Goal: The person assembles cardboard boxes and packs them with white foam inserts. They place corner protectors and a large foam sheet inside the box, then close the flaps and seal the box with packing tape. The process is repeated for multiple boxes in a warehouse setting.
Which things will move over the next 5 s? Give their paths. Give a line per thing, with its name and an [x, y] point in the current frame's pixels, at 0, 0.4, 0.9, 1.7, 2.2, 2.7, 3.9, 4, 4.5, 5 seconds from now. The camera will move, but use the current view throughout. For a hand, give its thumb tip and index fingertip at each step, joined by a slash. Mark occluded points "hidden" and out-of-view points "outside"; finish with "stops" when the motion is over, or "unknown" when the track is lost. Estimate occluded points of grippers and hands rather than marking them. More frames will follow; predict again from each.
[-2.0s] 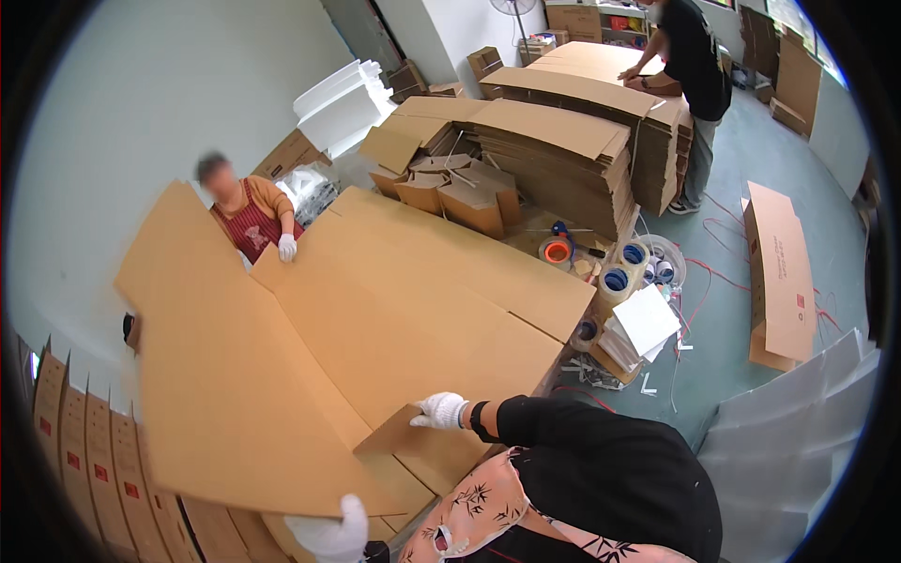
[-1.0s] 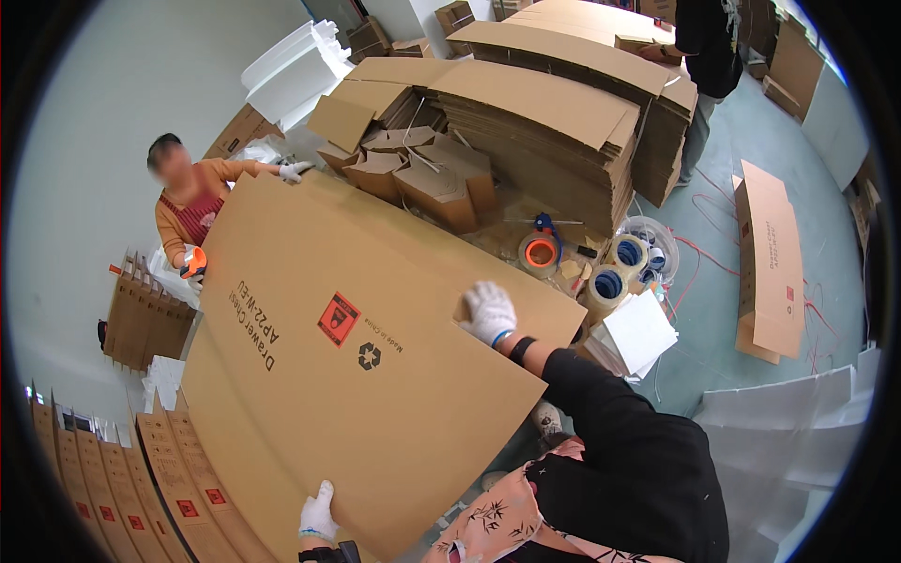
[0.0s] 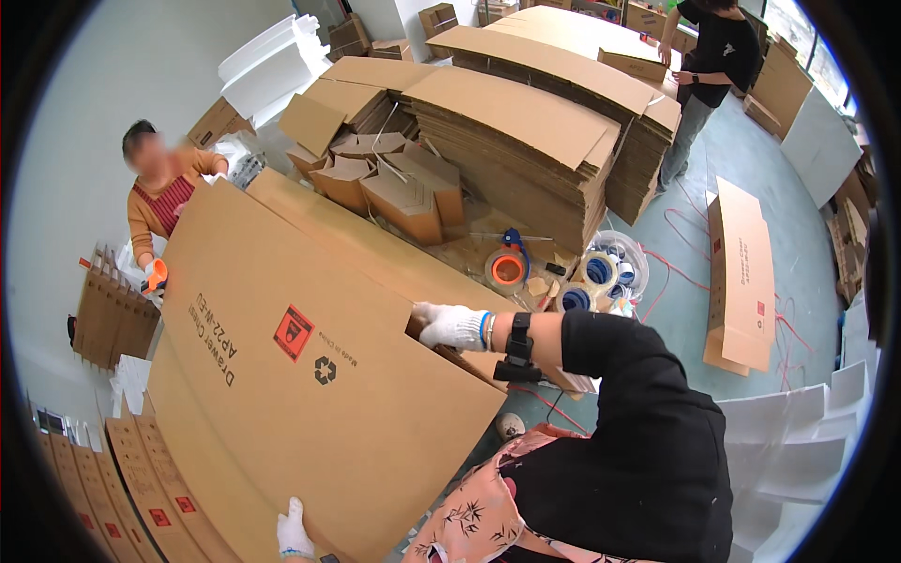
large printed cardboard box: [310, 359] [307, 365] [313, 370] [318, 372] [322, 374] [316, 385] [334, 474] [329, 471] [313, 420] [243, 389]
orange and blue tape dispenser: [507, 266] [507, 266] [507, 266] [459, 258] [469, 332] hidden [314, 524] [346, 539] [519, 481] [512, 268]
left hand: [295, 499]/[298, 503] [291, 504]/[281, 510] [307, 485]/[276, 457] unknown
right hand: [423, 343]/[412, 307] [396, 359]/[399, 322] [481, 282]/[488, 269] [469, 242]/[458, 244] [464, 319]/[443, 313] [418, 379]/[420, 366] [311, 501]/[310, 488] [352, 508]/[348, 497] [527, 483]/[520, 476] [518, 274]/[524, 269]

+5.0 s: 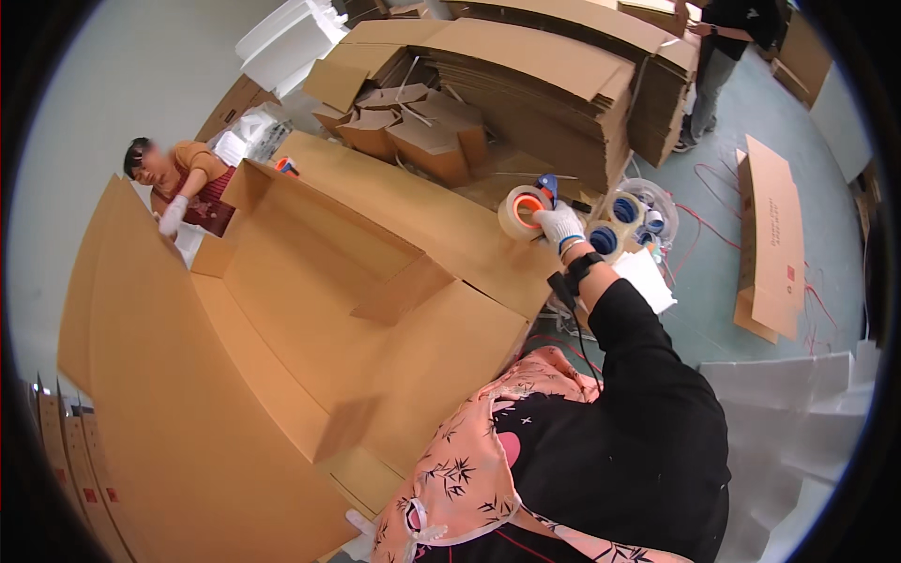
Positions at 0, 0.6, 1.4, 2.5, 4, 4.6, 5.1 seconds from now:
large printed cardboard box: [260, 338] [282, 320] [298, 300] [296, 307] [290, 356] [279, 358] [292, 319]
orange and blue tape dispenser: [528, 208] [525, 187] stops
folded cardboard corner protector: hidden hidden [434, 132] [441, 253] [377, 336] [406, 298] [409, 260]
left hand: [349, 508]/[325, 511] [350, 534]/[352, 541] [331, 542]/[337, 548] [369, 355]/[357, 347] [324, 436]/[301, 421] [335, 456]/[328, 454] [330, 465]/[320, 461]
right hand: [535, 215]/[544, 211] [535, 182]/[540, 167] [462, 168]/[465, 164] [446, 232]/[447, 241] [353, 313]/[346, 318] [390, 295]/[415, 276] [583, 89]/[604, 74]

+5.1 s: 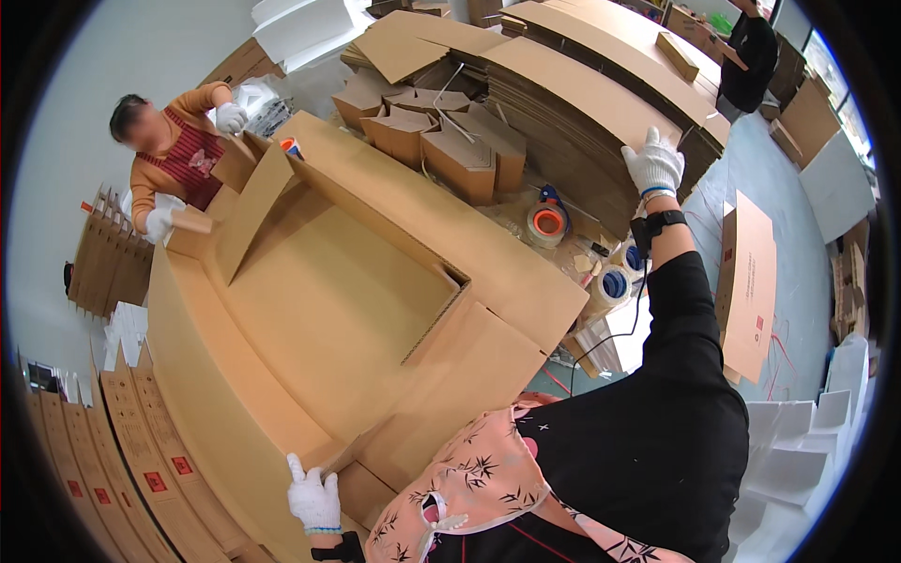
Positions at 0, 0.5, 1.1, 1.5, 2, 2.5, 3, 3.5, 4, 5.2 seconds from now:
large printed cardboard box: [303, 324] [307, 325] [285, 331] [293, 338] [300, 310] [344, 264] [344, 264] [344, 264] [344, 264] [284, 387]
flat cardboard strip: [584, 91] [478, 72] [345, 363] [373, 386] [375, 409] stops
white foam corner protector: hidden hidden hidden hidden hidden hidden [794, 458] [801, 450] [812, 441] [300, 361]
left hand: [333, 480]/[321, 475] [333, 477]/[321, 473] [322, 482]/[310, 473] [320, 484]/[306, 478] [338, 470]/[312, 456] [334, 432]/[319, 417] [335, 420]/[307, 405] [323, 419]/[307, 414] [323, 422]/[307, 418] [348, 470]/[337, 464]
right hand: [629, 144]/[649, 134] [571, 115]/[563, 96] [380, 290]/[357, 292] [424, 302]/[407, 305] [423, 349]/[425, 313] [605, 451]/[613, 440] [789, 467]/[800, 471] [802, 465]/[808, 475] [806, 469]/[816, 470] [292, 311]/[274, 317]

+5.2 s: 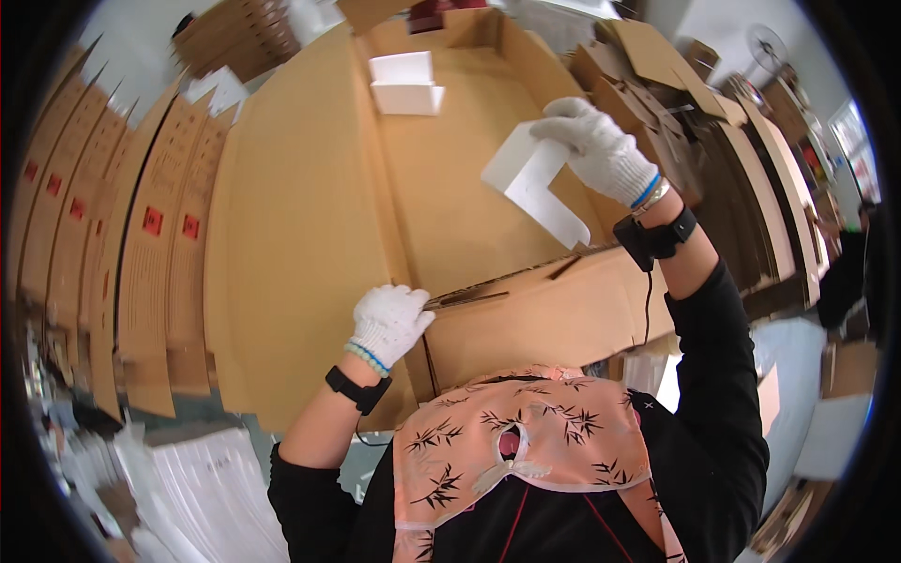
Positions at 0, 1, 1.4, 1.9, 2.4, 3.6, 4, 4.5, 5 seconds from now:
large printed cardboard box: [422, 204] [344, 199] [347, 190] [371, 184] [464, 164] [425, 171] [438, 161] [439, 135] [482, 126]
white foam corner protector: [532, 183] [396, 274] [376, 280] [406, 303] [390, 280] [381, 275] [411, 273] stops
small square foam pad: [682, 397] [682, 397] [682, 397] [682, 397] [682, 397] [699, 245] [479, 254] [472, 250] [534, 260]
left hand: [429, 316]/[418, 305] [361, 313]/[339, 300] [372, 312]/[365, 302] [383, 306]/[371, 301] [364, 305]/[357, 299] [365, 323]/[361, 286] [389, 311]/[383, 274] [370, 315]/[368, 281] [421, 339]/[421, 303]
right hand: [558, 146]/[539, 136] [393, 251]/[403, 205] [402, 266]/[391, 224] [594, 249]/[589, 240] [676, 322]/[695, 305] [725, 324]/[747, 303] [524, 249]/[516, 239] [499, 251]/[503, 223] [635, 296]/[641, 268]

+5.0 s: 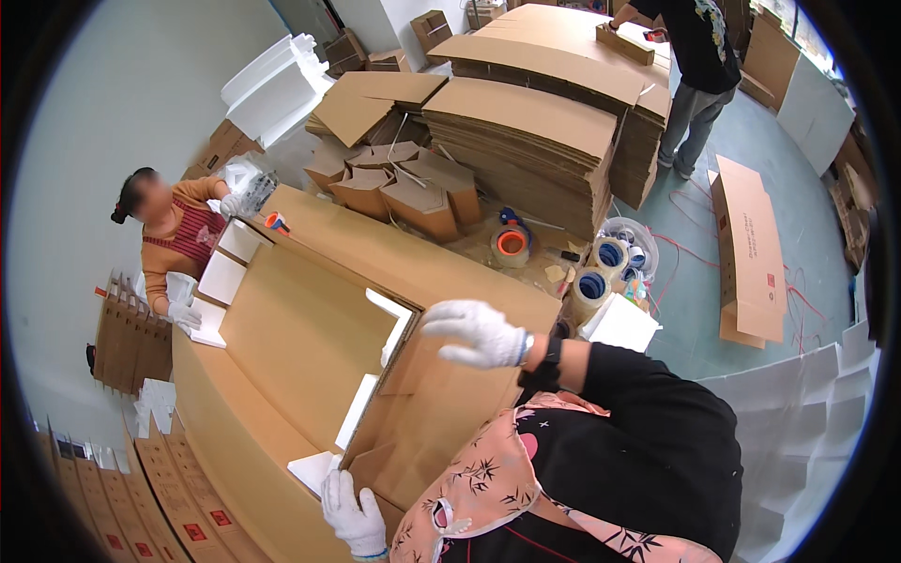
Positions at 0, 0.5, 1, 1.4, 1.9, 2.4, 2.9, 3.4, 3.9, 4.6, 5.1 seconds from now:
large printed cardboard box: [282, 345] [292, 336] [293, 336] [298, 342] [292, 351] [287, 391] stops
long creased cardboard liner: [549, 63] [549, 63] [573, 81] [599, 102] [643, 143] [365, 408] [291, 434] [349, 403] [363, 422] [373, 419] [373, 419]
left hand: [365, 492]/[345, 475] [387, 457]/[373, 434] [394, 470]/[379, 452] [393, 466]/[380, 446] [373, 462]/[360, 442] [259, 513]/[264, 496] [279, 537]/[270, 527] [281, 440]/[246, 420] [312, 444]/[294, 427] outside outside
right hand: [446, 352]/[430, 332] [621, 103]/[636, 90] [627, 102]/[630, 99] [629, 83]/[634, 80] [690, 158]/[681, 142] [555, 334]/[551, 305] [386, 311]/[376, 283] [421, 272]/[404, 259] [409, 338]/[418, 327] [407, 314]/[391, 306] [402, 483]/[380, 483]

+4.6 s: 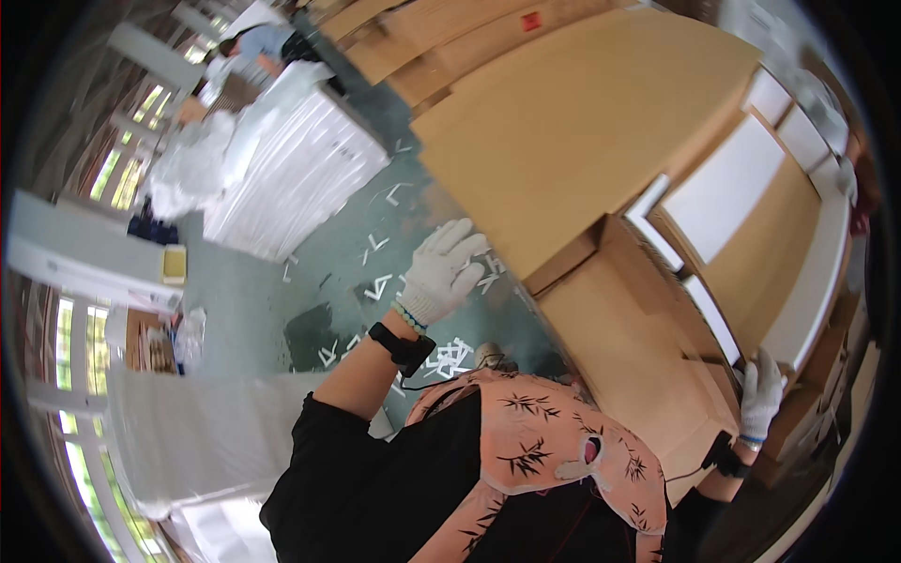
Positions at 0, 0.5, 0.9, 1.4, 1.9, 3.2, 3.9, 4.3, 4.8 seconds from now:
large white foam sheet: hidden hidden [111, 423] [111, 404] [135, 302] hidden hidden hidden [867, 288]
long white foam strip: [724, 187] [724, 187] [724, 187] [724, 187] [724, 187] [743, 182] [722, 187] [730, 171] [714, 155]
left hand: [477, 269]/[479, 240] [260, 369]/[248, 364] [126, 460]/[110, 466] [126, 461]/[120, 460] [175, 322]/[162, 317] [698, 268]/[705, 252] [689, 271]/[699, 273] [703, 244]/[703, 234] [657, 223]/[657, 182]
right hand: [752, 367]/[764, 351] [617, 296]/[624, 267] [407, 256]/[392, 235] [419, 287]/[413, 268] [305, 289]/[314, 262] unknown

